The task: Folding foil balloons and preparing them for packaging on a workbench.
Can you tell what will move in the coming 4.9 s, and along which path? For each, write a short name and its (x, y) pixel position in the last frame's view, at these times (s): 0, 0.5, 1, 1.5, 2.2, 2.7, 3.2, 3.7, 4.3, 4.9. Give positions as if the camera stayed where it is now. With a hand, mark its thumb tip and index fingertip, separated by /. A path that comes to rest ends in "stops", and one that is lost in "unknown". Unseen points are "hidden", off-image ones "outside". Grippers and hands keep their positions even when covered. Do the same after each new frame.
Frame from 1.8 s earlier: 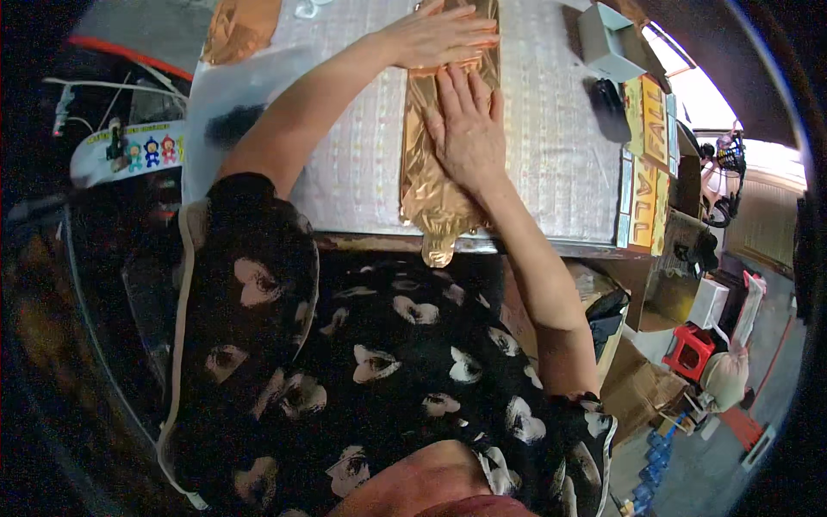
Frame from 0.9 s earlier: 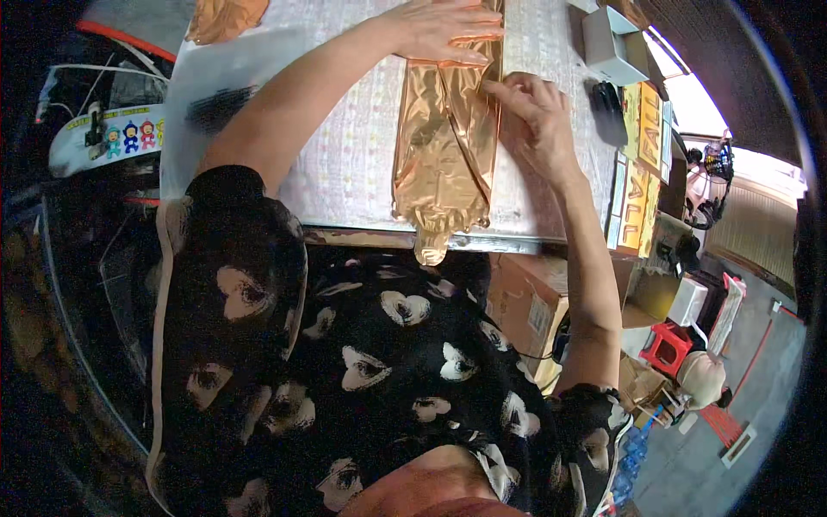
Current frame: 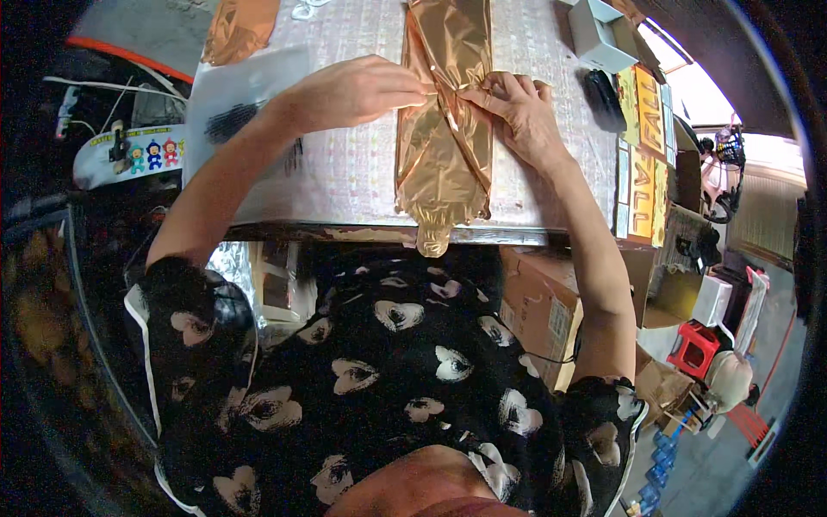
gold foil balloon: (446, 106) (444, 107) (457, 40) (446, 40) (449, 41) (446, 40) stops
left hand: (390, 103)/(423, 95) (417, 107)/(455, 90) (425, 73)/(408, 86) (414, 66)/(410, 74) (402, 80)/(390, 80) (403, 82)/(392, 80) (407, 80)/(398, 81) (410, 82)/(400, 83) (406, 87)/(392, 90) (413, 81)/(410, 44)
right hand: (481, 113)/(464, 95) (484, 113)/(462, 91) (486, 93)/(484, 82) (481, 96)/(485, 88) (483, 91)/(488, 87) (477, 89)/(488, 82) (478, 89)/(489, 83) (476, 82)/(483, 85) (471, 60)/(492, 40) (446, 64)/(473, 34)

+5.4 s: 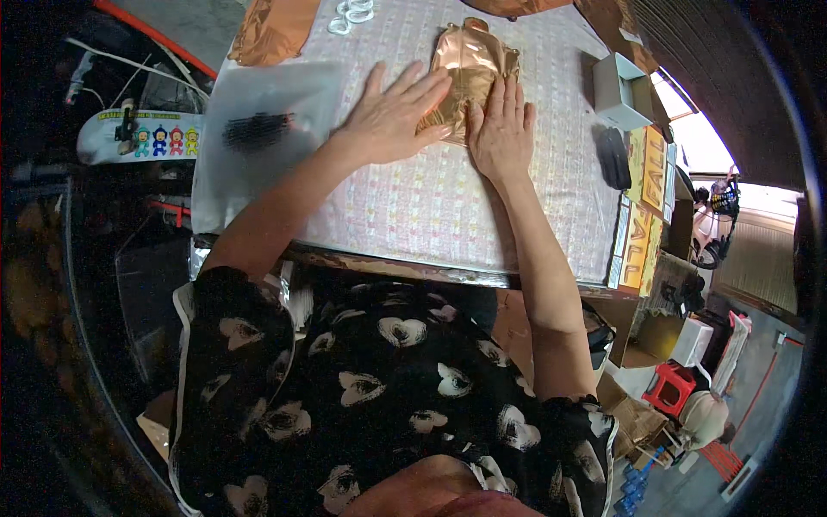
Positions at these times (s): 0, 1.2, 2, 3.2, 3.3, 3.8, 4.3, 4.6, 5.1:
gold foil balloon: (469, 80) (468, 84) (475, 84) (482, 150) (481, 151) (474, 151) (483, 146) stops
left hand: (443, 128)/(444, 78) (445, 128)/(451, 77) (447, 126)/(450, 69) (475, 137)/(501, 116) (474, 137)/(501, 117) (477, 128)/(502, 98) (441, 78)/(441, 69) (445, 72)/(442, 68) (456, 61)/(467, 46)
right hand: (472, 105)/(502, 78) (476, 96)/(504, 73) (498, 54)/(505, 61) (504, 206)/(511, 196) (512, 207)/(515, 191) (485, 133)/(515, 99) (498, 134)/(519, 102) unknown

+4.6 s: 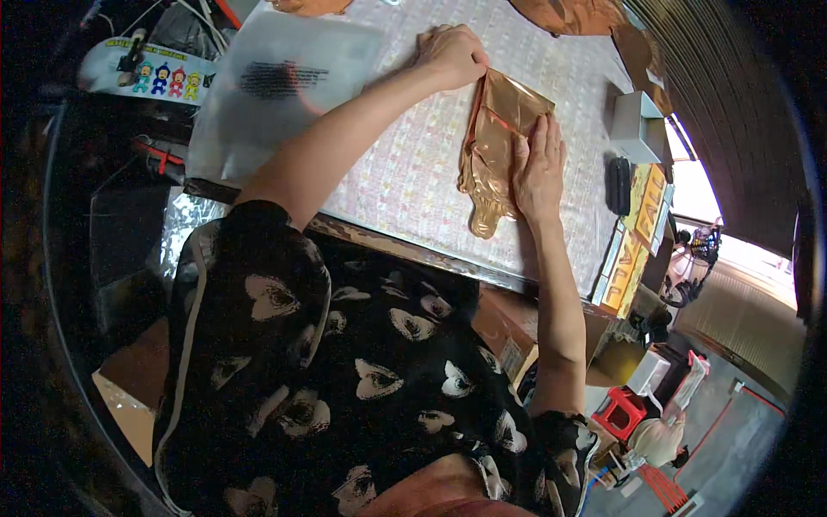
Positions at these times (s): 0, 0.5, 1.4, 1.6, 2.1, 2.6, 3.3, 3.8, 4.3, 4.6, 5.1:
left hand: (479, 68)/(476, 64) (497, 60)/(509, 49) (493, 123)/(511, 89) (495, 123)/(514, 89) (495, 98)/(516, 73) (458, 141)/(477, 77) (476, 124)/(502, 100) (471, 125)/(499, 112) (478, 128)/(509, 95) (527, 133)/(556, 111) (516, 144)/(546, 125)

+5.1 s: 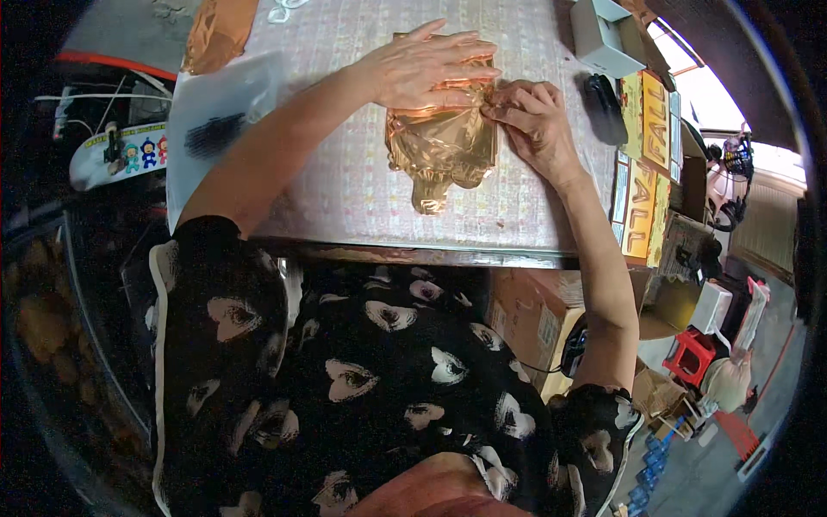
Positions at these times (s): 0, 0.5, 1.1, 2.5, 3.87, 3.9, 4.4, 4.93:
left hand: (466, 102)/(494, 69) (376, 77)/(393, 60) (378, 95)/(415, 96) (407, 63)/(390, 61) (406, 65)/(406, 38) stops
right hand: (505, 122)/(486, 109) (502, 118)/(484, 108) (503, 117)/(485, 107) (450, 88)/(479, 51) (447, 91)/(477, 52) (447, 91)/(477, 52) (448, 93)/(468, 49) (412, 97)/(410, 52)

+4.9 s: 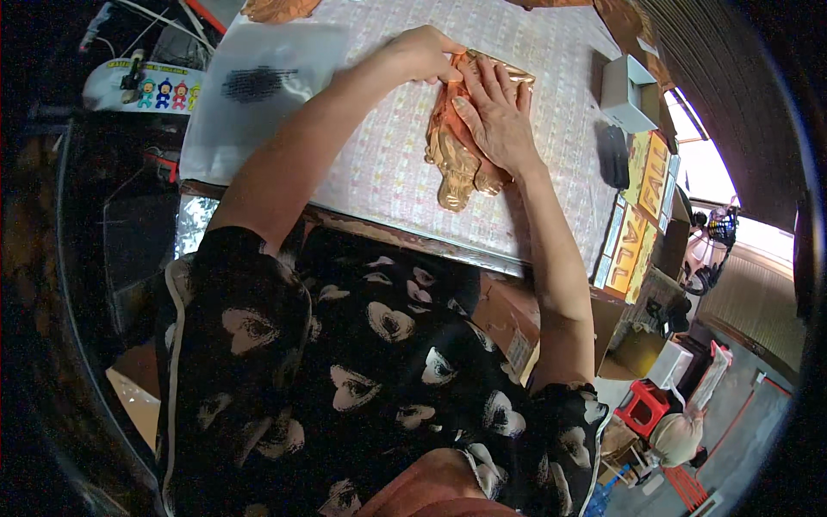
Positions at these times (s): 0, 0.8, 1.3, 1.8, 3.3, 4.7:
left hand: (456, 81)/(461, 54) (447, 83)/(460, 57) (455, 56)/(473, 52) (463, 65)/(473, 56) (469, 97)/(479, 65) (443, 54)/(435, 47)
right hand: (455, 104)/(463, 64) (454, 105)/(457, 69) (453, 107)/(455, 72) (455, 113)/(451, 80) (509, 107)/(524, 74) (528, 143)/(521, 115)

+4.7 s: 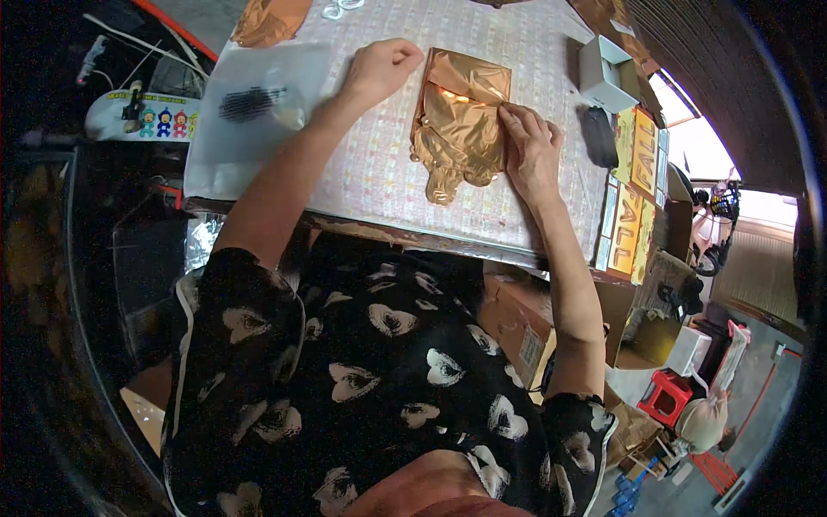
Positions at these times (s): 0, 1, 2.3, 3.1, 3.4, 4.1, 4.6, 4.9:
gold foil balloon: (461, 119) (459, 120) (460, 122) (461, 125) (463, 128) (466, 102) (462, 124) (465, 122)
left hand: (421, 60)/(414, 55) (432, 76)/(435, 59) (432, 80)/(435, 75) (402, 117)/(425, 110) (409, 128)/(429, 121) (415, 116)/(420, 102) (408, 131)/(424, 120) (411, 132)/(426, 124)
right hand: (513, 136)/(502, 109) (511, 135)/(500, 108) (512, 132)/(504, 110) (517, 140)/(506, 124) (516, 141)/(505, 125) (504, 158)/(508, 133) (512, 157)/(502, 137) (510, 152)/(501, 138)

